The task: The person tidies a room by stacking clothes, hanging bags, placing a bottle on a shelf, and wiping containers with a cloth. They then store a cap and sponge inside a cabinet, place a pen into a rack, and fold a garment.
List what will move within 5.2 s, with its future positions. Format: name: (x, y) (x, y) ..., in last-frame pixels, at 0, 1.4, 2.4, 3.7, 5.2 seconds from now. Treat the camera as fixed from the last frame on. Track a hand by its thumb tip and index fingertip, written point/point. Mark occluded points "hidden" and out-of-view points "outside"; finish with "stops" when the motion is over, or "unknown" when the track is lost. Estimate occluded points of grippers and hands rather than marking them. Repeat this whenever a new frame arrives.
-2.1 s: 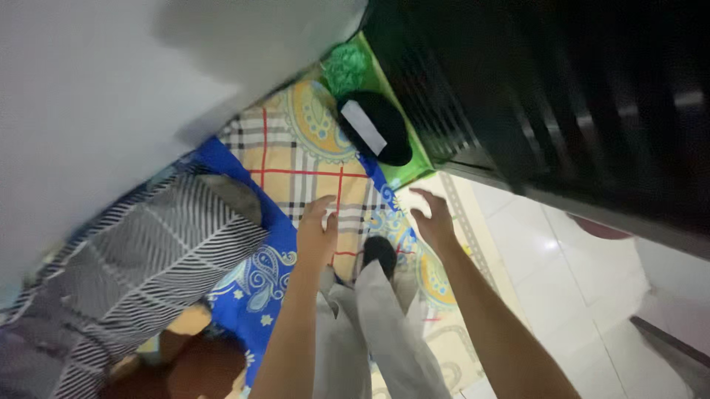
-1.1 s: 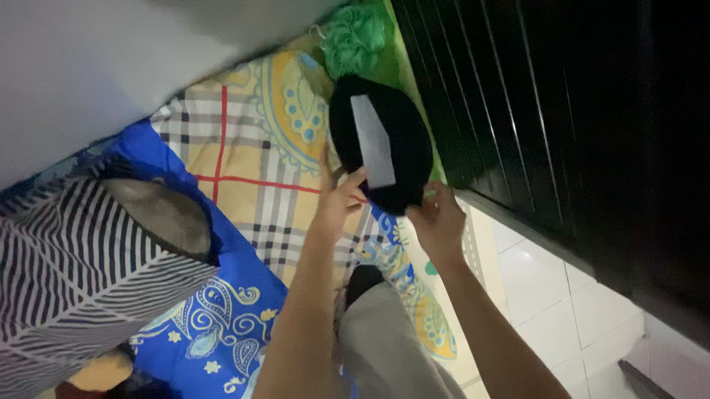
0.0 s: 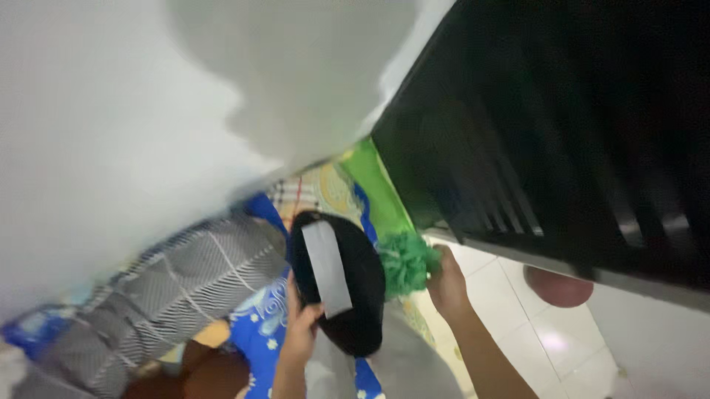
black cap with white label: (336, 282) outside (637, 366) (513, 355) (534, 312)
green mesh bath sponge: (406, 263) outside (576, 275) (534, 256) (538, 201)
grey plastic cabinet door: hidden outside outside (556, 258) (454, 269)
left hand: (321, 309)/(296, 267) outside (618, 390)/(560, 367) outside/(466, 365) (524, 327)/(505, 326)
right hand: (442, 251)/(430, 249) outside (580, 261)/(575, 239) (533, 251)/(545, 231) (528, 210)/(526, 193)

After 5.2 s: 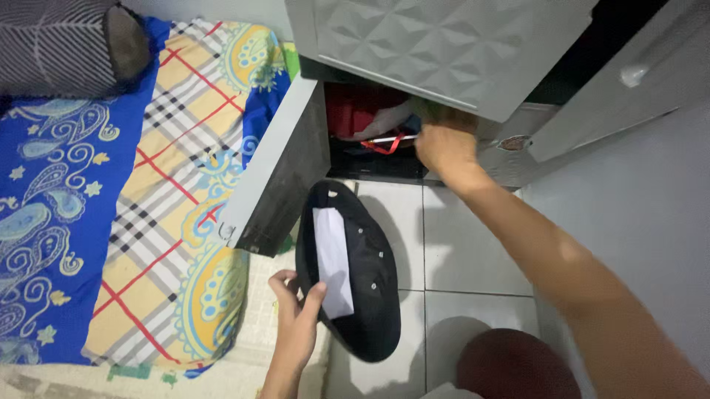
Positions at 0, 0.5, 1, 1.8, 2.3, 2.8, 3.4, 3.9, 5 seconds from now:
black cap with white label: (348, 269) (403, 219) (497, 218) hidden hidden hidden hidden hidden hidden
green mesh bath sponge: (430, 111) (449, 119) (449, 119) (449, 119) (449, 119) hidden hidden hidden hidden
grey plastic cabinet door: (277, 172) (277, 172) (277, 172) (300, 177) (393, 144) (396, 135) (411, 137) (444, 114) hidden
grey plastic cabinet door with sticker: (510, 150) (588, 165) (649, 194) (649, 194) (649, 194) (649, 194) (649, 194) (587, 164) (527, 165)
left hand: (319, 284)/(297, 276) (382, 226)/(353, 217) (482, 209)/(462, 186) (305, 229)/(292, 210) (470, 187)/(426, 156) (492, 163)/(473, 127) (498, 217)/(490, 175) (455, 172)/(461, 127) (377, 242)/(365, 201)
right hand: (420, 135)/(424, 109) (491, 226)/(491, 222) (530, 222)/(516, 220) (552, 93)/(529, 91) (547, 121)/(525, 119) (522, 132)/(512, 129) (531, 197)/(542, 166) (530, 211)/(560, 184) (482, 179)/(460, 174)

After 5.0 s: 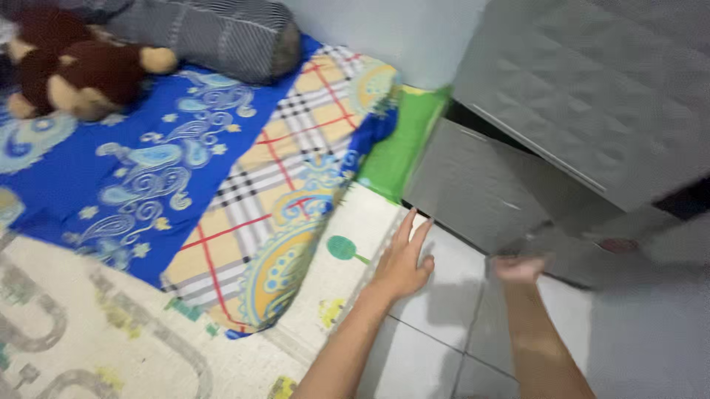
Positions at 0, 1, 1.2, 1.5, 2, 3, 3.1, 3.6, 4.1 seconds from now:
left hand: (429, 262)/(431, 222) outside outside unknown
right hand: (542, 247)/(519, 238) (214, 383)/(202, 379) outside unknown

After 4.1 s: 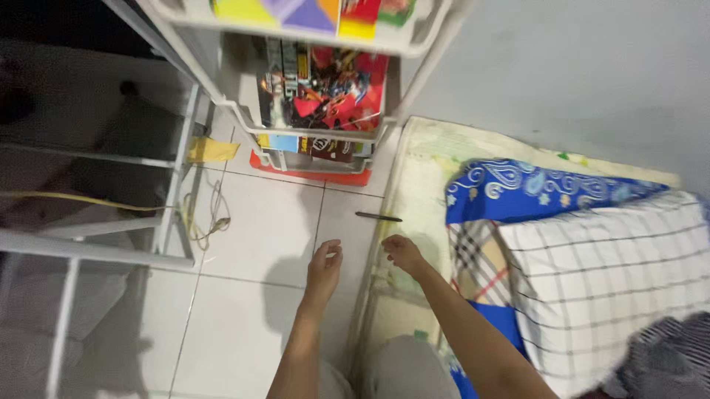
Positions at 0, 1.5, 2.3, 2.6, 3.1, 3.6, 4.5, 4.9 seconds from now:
black pen: (378, 216) (301, 87) hidden hidden hidden hidden hidden hidden
white grid-patterned pillow: (610, 283) (610, 283) (610, 283) (610, 283) (610, 283) (610, 283) (599, 274) (584, 260)
left hand: (339, 253)/(339, 245) (305, 245)/(308, 229) (294, 367)/(304, 360) outside/(342, 391) (455, 345)/(450, 340) (495, 324)/(482, 321) (514, 256)/(500, 242) (501, 225)/(488, 213)
right hand: (386, 246)/(383, 245) (298, 122)/(295, 101) (431, 373)/(434, 379) outside outside outside (548, 347)/(540, 353) (502, 306)/(500, 308)

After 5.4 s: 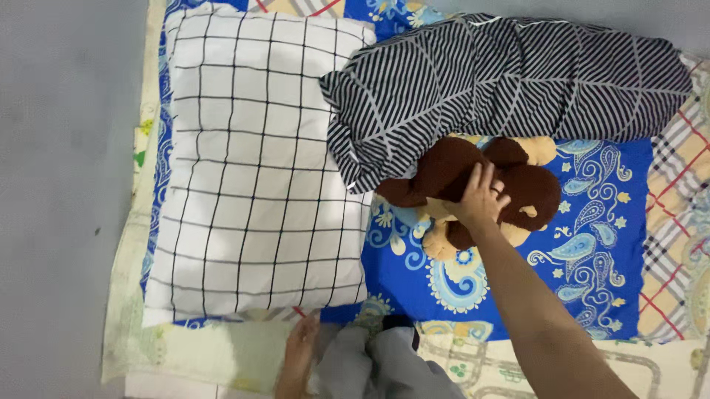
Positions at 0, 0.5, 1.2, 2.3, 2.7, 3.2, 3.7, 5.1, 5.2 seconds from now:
left hand: (313, 329)/(313, 323) (331, 305)/(335, 308) outside unknown
right hand: (444, 207)/(481, 166) (400, 179)/(413, 159) unknown

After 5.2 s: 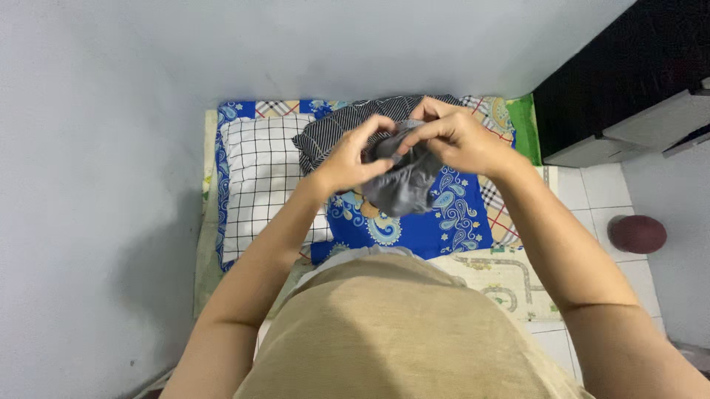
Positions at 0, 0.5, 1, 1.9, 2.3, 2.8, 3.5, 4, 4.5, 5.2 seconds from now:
grey underwear: (402, 172) (375, 145) (375, 192) (378, 235) (369, 241) (375, 238) (376, 234) (374, 240) (377, 234) (383, 215)
left hand: (392, 164)/(393, 131) (322, 121)/(332, 101) (338, 213)/(358, 215) (345, 254)/(335, 246) (375, 219)/(390, 217) (343, 232)/(353, 227) (326, 252)/(311, 254) (332, 245)/(337, 234) (351, 231)/(352, 228) (368, 226)/(370, 199)
right hand: (425, 146)/(401, 148) (448, 135)/(434, 123) (430, 220)/(424, 215) (428, 250)/(421, 245) (386, 246)/(384, 231) (405, 255)/(406, 247) (435, 237)/(446, 239) (425, 246)/(406, 233) (406, 231)/(399, 229) (388, 212)/(394, 207)

